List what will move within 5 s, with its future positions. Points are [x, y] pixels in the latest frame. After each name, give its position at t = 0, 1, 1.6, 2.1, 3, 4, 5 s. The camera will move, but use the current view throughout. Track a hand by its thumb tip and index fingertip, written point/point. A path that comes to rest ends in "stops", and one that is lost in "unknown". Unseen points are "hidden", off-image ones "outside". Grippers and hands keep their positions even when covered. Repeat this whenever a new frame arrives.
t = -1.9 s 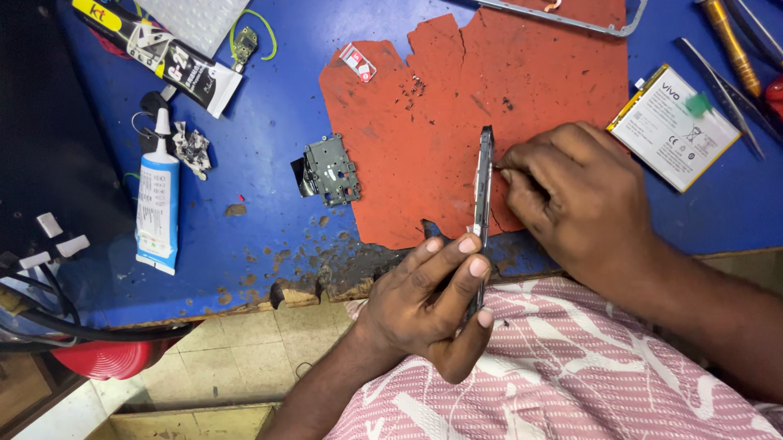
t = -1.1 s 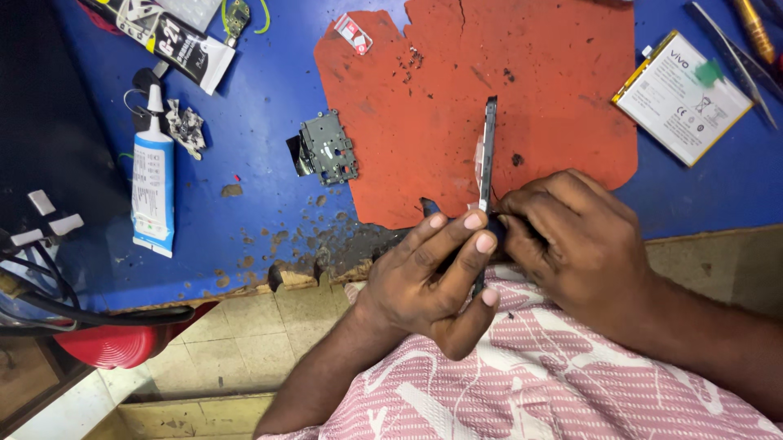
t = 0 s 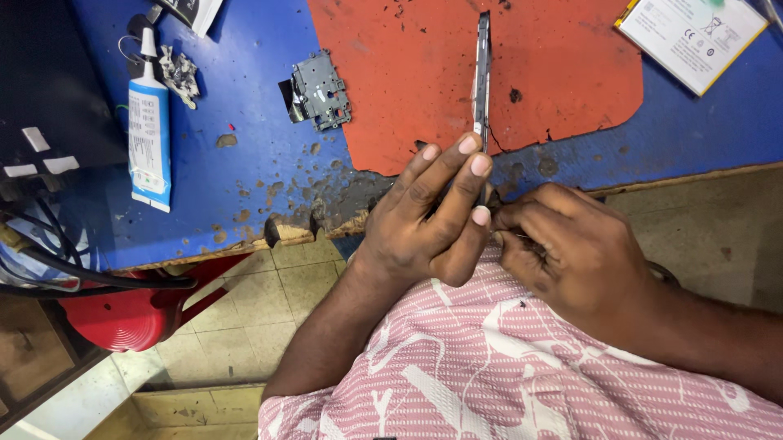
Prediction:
black and silver phone chassis: [481, 112] [403, 175] [442, 156] [465, 220] [472, 234] [477, 235] [464, 232]
small thin metal blade: hidden [587, 81] [615, 44] [461, 120] [458, 134] [453, 137] [468, 132]
left hand: [471, 198]/[469, 197] [314, 223]/[314, 52] [366, 203]/[379, 42] [378, 210]/[461, 103] [404, 202]/[476, 134] [413, 207]/[478, 143] [386, 209]/[476, 130]
right hand: [504, 246]/[506, 223] [625, 107]/[605, 88] [633, 69]/[639, 58] [486, 120]/[477, 95] [477, 134]/[474, 112] [478, 150]/[469, 117] [489, 133]/[491, 113]

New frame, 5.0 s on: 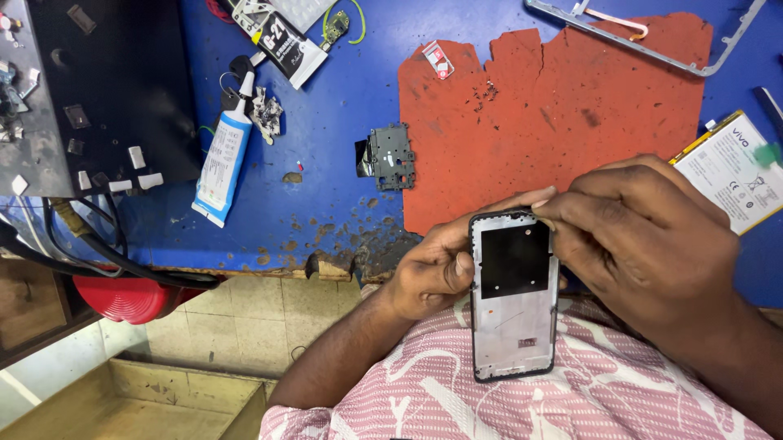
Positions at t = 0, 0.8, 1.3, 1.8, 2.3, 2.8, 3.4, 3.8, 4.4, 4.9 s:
black and silver phone chassis: [514, 295] [515, 301] [513, 299] [525, 247] [516, 243] [518, 244] [519, 244] [522, 240] stops
small thin metal blade: [532, 213] [534, 219] [537, 222] [497, 220] [476, 224] [480, 222] [482, 221] [485, 208] [493, 205] [494, 197]
left hand: [458, 264]/[531, 208] [470, 267]/[534, 221] [471, 263]/[546, 226] [485, 278]/[495, 162] [507, 275]/[492, 166] [510, 274]/[494, 171] [513, 266]/[493, 172] [511, 275]/[492, 170] [507, 279]/[489, 170] [504, 279]/[488, 169]
right hand: [549, 216]/[556, 203] [560, 221]/[547, 204] [560, 218]/[547, 209] [513, 223]/[523, 206] [485, 231]/[493, 215] [492, 229]/[497, 212] [490, 230]/[503, 212] [491, 215]/[509, 195] [497, 210]/[515, 193] [502, 201]/[518, 184]

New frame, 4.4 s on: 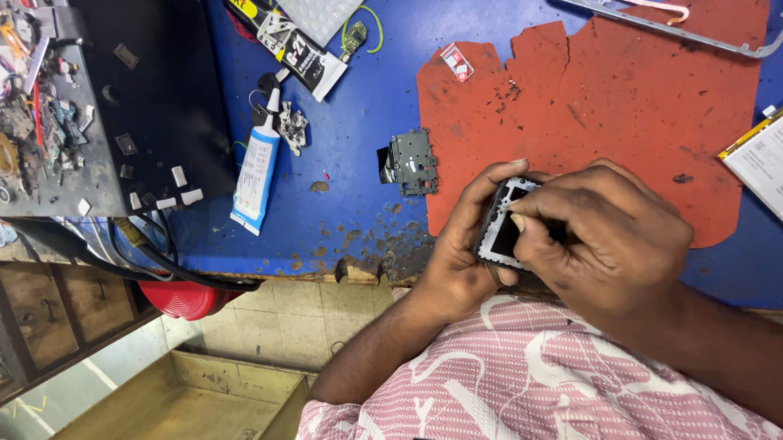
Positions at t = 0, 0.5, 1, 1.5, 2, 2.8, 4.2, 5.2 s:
black and silver phone chassis: [548, 244] [549, 242] [547, 246] [544, 250] [516, 313] [534, 273] [541, 279] [551, 263]
small thin metal blade: [509, 211] [511, 203] [521, 201] [543, 207] [680, 158] [698, 159] [575, 195] [591, 194]
left hand: [527, 286]/[510, 172] [523, 287]/[509, 172] [517, 284]/[507, 167] [486, 276]/[502, 158] [433, 286]/[544, 196] [467, 209]/[578, 156] [502, 213]/[585, 181] [498, 228]/[566, 168]
right hand: [514, 217]/[532, 198] [519, 207]/[536, 189] [537, 204]/[546, 189] [575, 213]/[580, 205] [697, 172]/[703, 170] [705, 171]/[719, 166] [597, 201]/[596, 181] [606, 198]/[615, 179]

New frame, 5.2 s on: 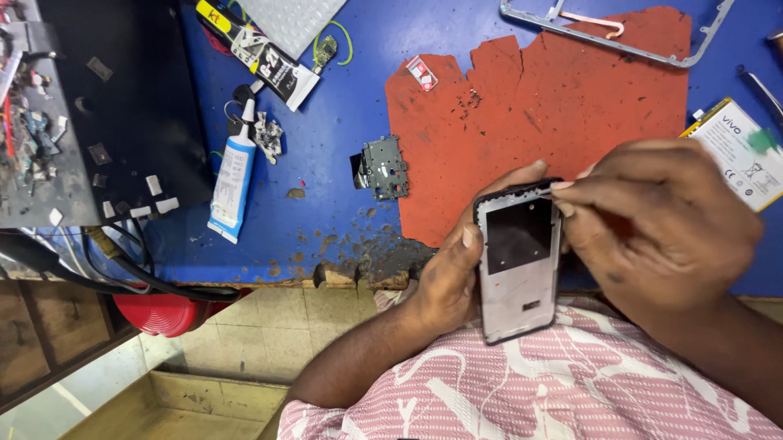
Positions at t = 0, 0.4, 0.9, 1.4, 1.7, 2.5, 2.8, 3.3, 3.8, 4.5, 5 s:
black and silver phone chassis: [519, 263] [533, 232] [534, 226] [537, 223] [538, 223] [539, 227] [542, 227] stops
small thin metal blade: [552, 196] [504, 206] [493, 211] [498, 202] [507, 197] [496, 213] [503, 203] [500, 213] [505, 193] [520, 171] [533, 171]
left hand: [465, 231]/[531, 172] [488, 256]/[493, 149] [495, 252]/[499, 142] [497, 249]/[506, 159] [501, 253]/[509, 164] [501, 259]/[504, 154] [508, 260]/[526, 197] [506, 263]/[504, 161] [500, 257]/[520, 180] [509, 258]/[505, 164] [518, 265]/[502, 167]
right hand: [566, 199]/[571, 181] [521, 211]/[526, 191] [500, 220]/[510, 200] [511, 204]/[518, 186] [518, 203]/[525, 188] [512, 219]/[513, 201] [511, 206]/[524, 188] [508, 221]/[521, 200] [513, 199]/[529, 181] [530, 174]/[546, 161] [542, 168]/[564, 170]

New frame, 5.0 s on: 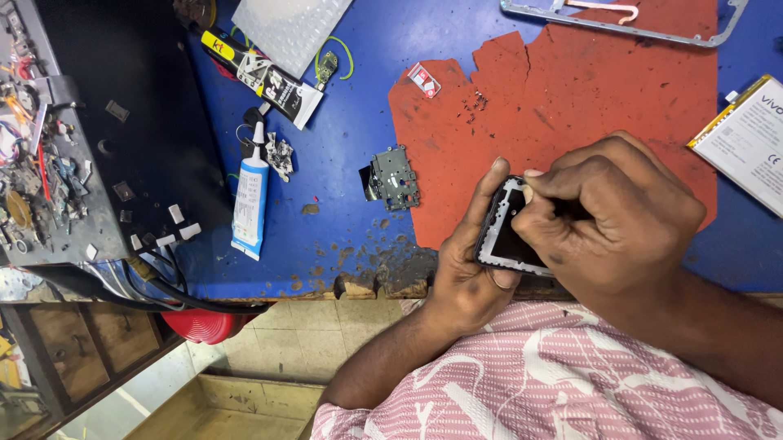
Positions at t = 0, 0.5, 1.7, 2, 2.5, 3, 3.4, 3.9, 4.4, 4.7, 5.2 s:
black and silver phone chassis: [544, 238] [514, 250] [531, 209] stops
small thin metal blade: [522, 183] [708, 97] [554, 126] [551, 123] [550, 128] [553, 134] [554, 121] [551, 136] [553, 126] [551, 145] [545, 184]
left hand: [513, 280]/[497, 176] [493, 248]/[485, 149] [528, 140]/[527, 114] [525, 126]/[525, 107] [528, 126]/[526, 107] [535, 150]/[529, 116] [532, 132]/[528, 107] [536, 144]/[530, 113] stops
right hand: [531, 180]/[554, 182] [724, 115]/[729, 104] [570, 136]/[578, 119] [574, 134]/[577, 121] [566, 143]/[565, 116] [565, 145]/[570, 126] [576, 132]/[577, 118] [564, 149]/[565, 128] [569, 137]/[573, 124] [563, 156]/[565, 139] [555, 200]/[559, 179]

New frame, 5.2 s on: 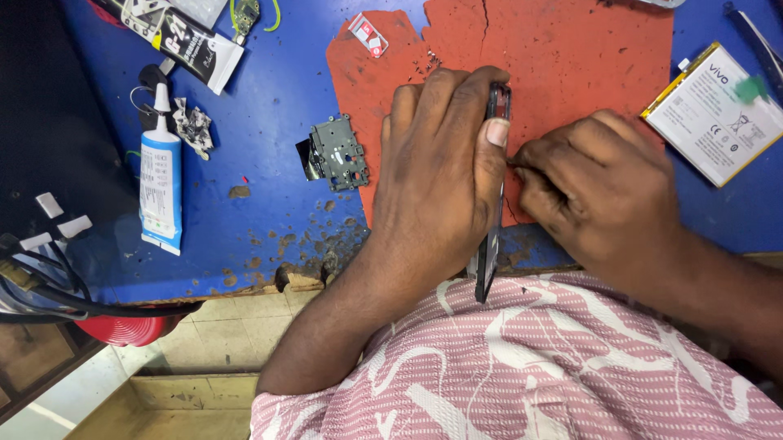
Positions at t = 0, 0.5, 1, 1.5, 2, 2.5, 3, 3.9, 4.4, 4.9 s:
black and silver phone chassis: [494, 196] [492, 200] [487, 200] [485, 201] [486, 204] [458, 230] [437, 133] [443, 130] [438, 138] [456, 211]
small thin metal blade: [510, 164] [505, 214] [496, 248] [492, 271] [503, 300] [524, 252] [495, 173] [497, 178] [498, 180] [498, 189]
left hand: [498, 123]/[491, 82] [495, 126]/[489, 85] [494, 129]/[486, 91] [491, 128]/[483, 94] [472, 133]/[476, 96] [429, 289]/[374, 171] [439, 135]/[360, 52] [439, 120]/[379, 45] [444, 142]/[368, 66] [495, 289]/[417, 186]
right hand: [520, 180]/[526, 158] [516, 228]/[518, 208] [508, 268]/[510, 242] [502, 285]/[506, 261] [521, 303]/[510, 291] [542, 258]/[531, 255] [511, 175]/[508, 159] [507, 188]/[506, 170] [507, 197]/[507, 170] [507, 207]/[509, 180]

